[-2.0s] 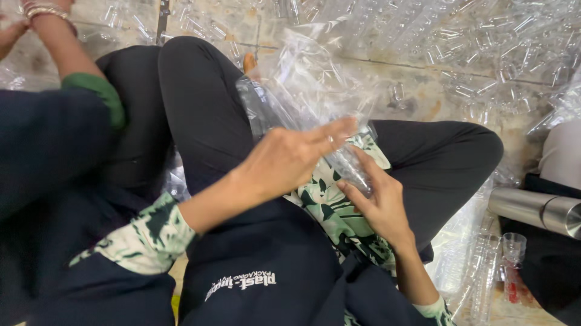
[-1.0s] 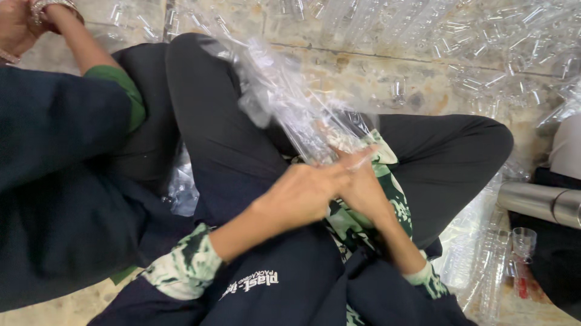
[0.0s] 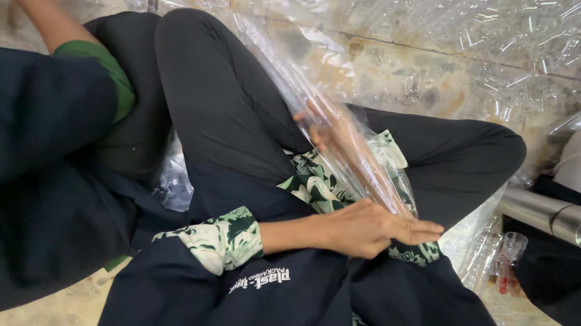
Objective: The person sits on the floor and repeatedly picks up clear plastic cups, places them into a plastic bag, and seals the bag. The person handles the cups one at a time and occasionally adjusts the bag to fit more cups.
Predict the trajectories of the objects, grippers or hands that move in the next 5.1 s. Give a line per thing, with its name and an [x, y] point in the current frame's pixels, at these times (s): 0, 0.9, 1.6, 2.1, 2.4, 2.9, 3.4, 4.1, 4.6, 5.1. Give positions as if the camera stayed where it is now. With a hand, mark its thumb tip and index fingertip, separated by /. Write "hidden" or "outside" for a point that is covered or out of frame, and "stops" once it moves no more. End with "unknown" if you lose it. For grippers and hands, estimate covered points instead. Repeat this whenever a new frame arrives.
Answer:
clear plastic bag: [327, 127] [344, 75] [335, 76] [353, 63] stops
stack of clear plastic cups: [277, 68] [319, 52] stops
stack of clear plastic cups: hidden hidden [461, 87] [436, 92] [426, 98] [425, 99] [418, 97] [437, 75] [406, 81] [457, 80]
single clear plastic cup: hidden hidden hidden hidden [355, 71] [388, 78] [405, 57] hidden hidden hidden
left hand: [379, 236]/[438, 240] [321, 128]/[337, 129] [301, 131]/[320, 101] [356, 79]/[377, 69] [344, 84]/[361, 74] [395, 97]/[393, 73] [428, 88]/[420, 53] [365, 87]/[361, 81] [394, 59]/[395, 50] [388, 84]/[398, 61]

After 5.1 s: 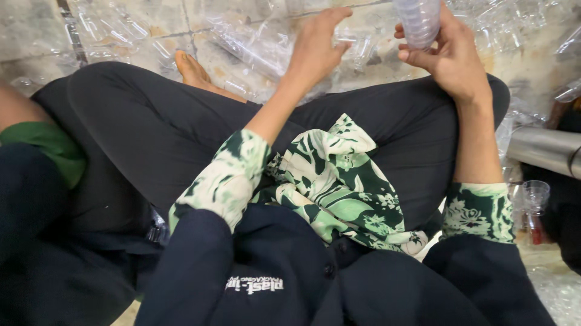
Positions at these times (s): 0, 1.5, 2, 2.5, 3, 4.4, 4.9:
clear plastic bag: [257, 53] [257, 53] [276, 50] [283, 76] [305, 101] [289, 67] [298, 62]
stack of clear plastic cups: [418, 18] [399, 13] [377, 23] [319, 75] [268, 69] hidden hidden
stack of clear plastic cups: hidden hidden hidden hidden hidden [456, 12] [509, 51]
left hand: [346, 43]/[348, 14] [314, 59]/[312, 36] [301, 56]/[295, 35] [343, 137]/[365, 75] [375, 180]/[414, 145] [350, 26]/[344, 29] unknown
right hand: [400, 57]/[407, 16] [401, 56]/[411, 22] [402, 62]/[414, 25] [381, 106]/[384, 80] [291, 100]/[293, 72] [472, 29]/[479, 6] [473, 71]/[513, 31]

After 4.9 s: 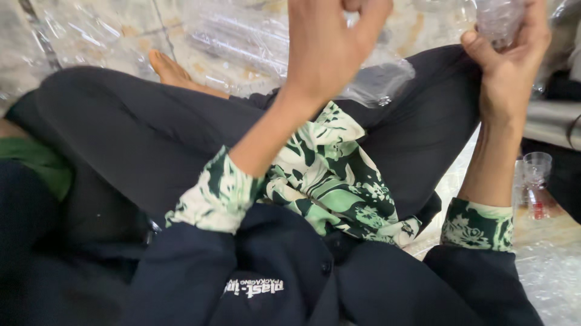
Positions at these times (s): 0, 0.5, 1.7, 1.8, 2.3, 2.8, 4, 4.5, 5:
clear plastic bag: [277, 50] [261, 43] [399, 178] [400, 182] [389, 165] [358, 174] [325, 139] stops
stack of clear plastic cups: [497, 18] [423, 61] [375, 185] [384, 175] [392, 145] hidden hidden hidden hidden
right hand: [461, 44]/outside [438, 107]/[465, 75] [417, 226]/[440, 191] [430, 216]/[455, 176] [440, 189]/[433, 178] [396, 220]/[400, 209] unknown

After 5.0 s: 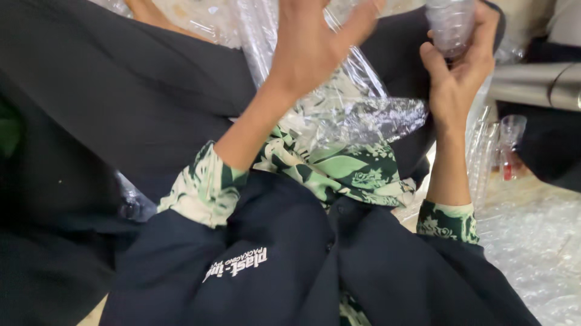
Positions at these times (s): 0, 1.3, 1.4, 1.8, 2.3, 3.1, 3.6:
clear plastic bag: [327, 81] [358, 73] [355, 88] [356, 66] [365, 88] [383, 122] [381, 121]
stack of clear plastic cups: [451, 25] [403, 141] [404, 142] [417, 138] [408, 138] [420, 104] [415, 100]
left hand: [372, 33]/[359, 10] [379, 150]/[437, 127] [390, 165]/[446, 145] [360, 112]/[437, 91] [349, 138]/[448, 119] [412, 246]/[470, 251] [430, 254]/[502, 251]
right hand: [425, 53]/[462, 11] [408, 184]/[415, 155] [412, 186]/[414, 159] [419, 203]/[420, 173] [414, 200]/[408, 173] [479, 168]/[435, 150] [457, 168]/[458, 156]

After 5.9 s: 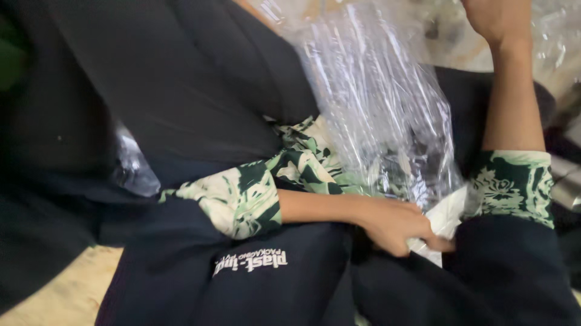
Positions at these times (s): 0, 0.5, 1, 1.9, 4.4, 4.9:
clear plastic bag: [377, 109] [408, 121] [400, 163] [409, 173] outside outside
stack of clear plastic cups: hidden [562, 188] [433, 171] [454, 147] hidden hidden
left hand: [400, 247]/[459, 252] [407, 199]/[531, 188] [412, 299]/[465, 317] [428, 301]/[488, 315] unknown

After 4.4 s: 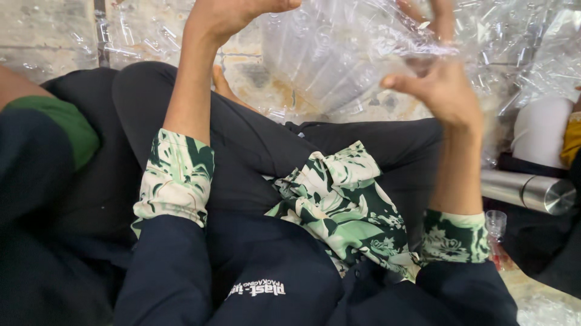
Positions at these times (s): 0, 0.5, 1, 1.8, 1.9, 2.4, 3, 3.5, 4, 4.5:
clear plastic bag: [345, 50] [327, 59] [307, 55] [328, 89] [360, 99] outside outside outside outside hidden
right hand: [387, 80]/outside [384, 35]/[379, 41] [366, 94]/[360, 79] [408, 156]/[445, 142] [449, 199]/[493, 195] outside outside outside outside outside

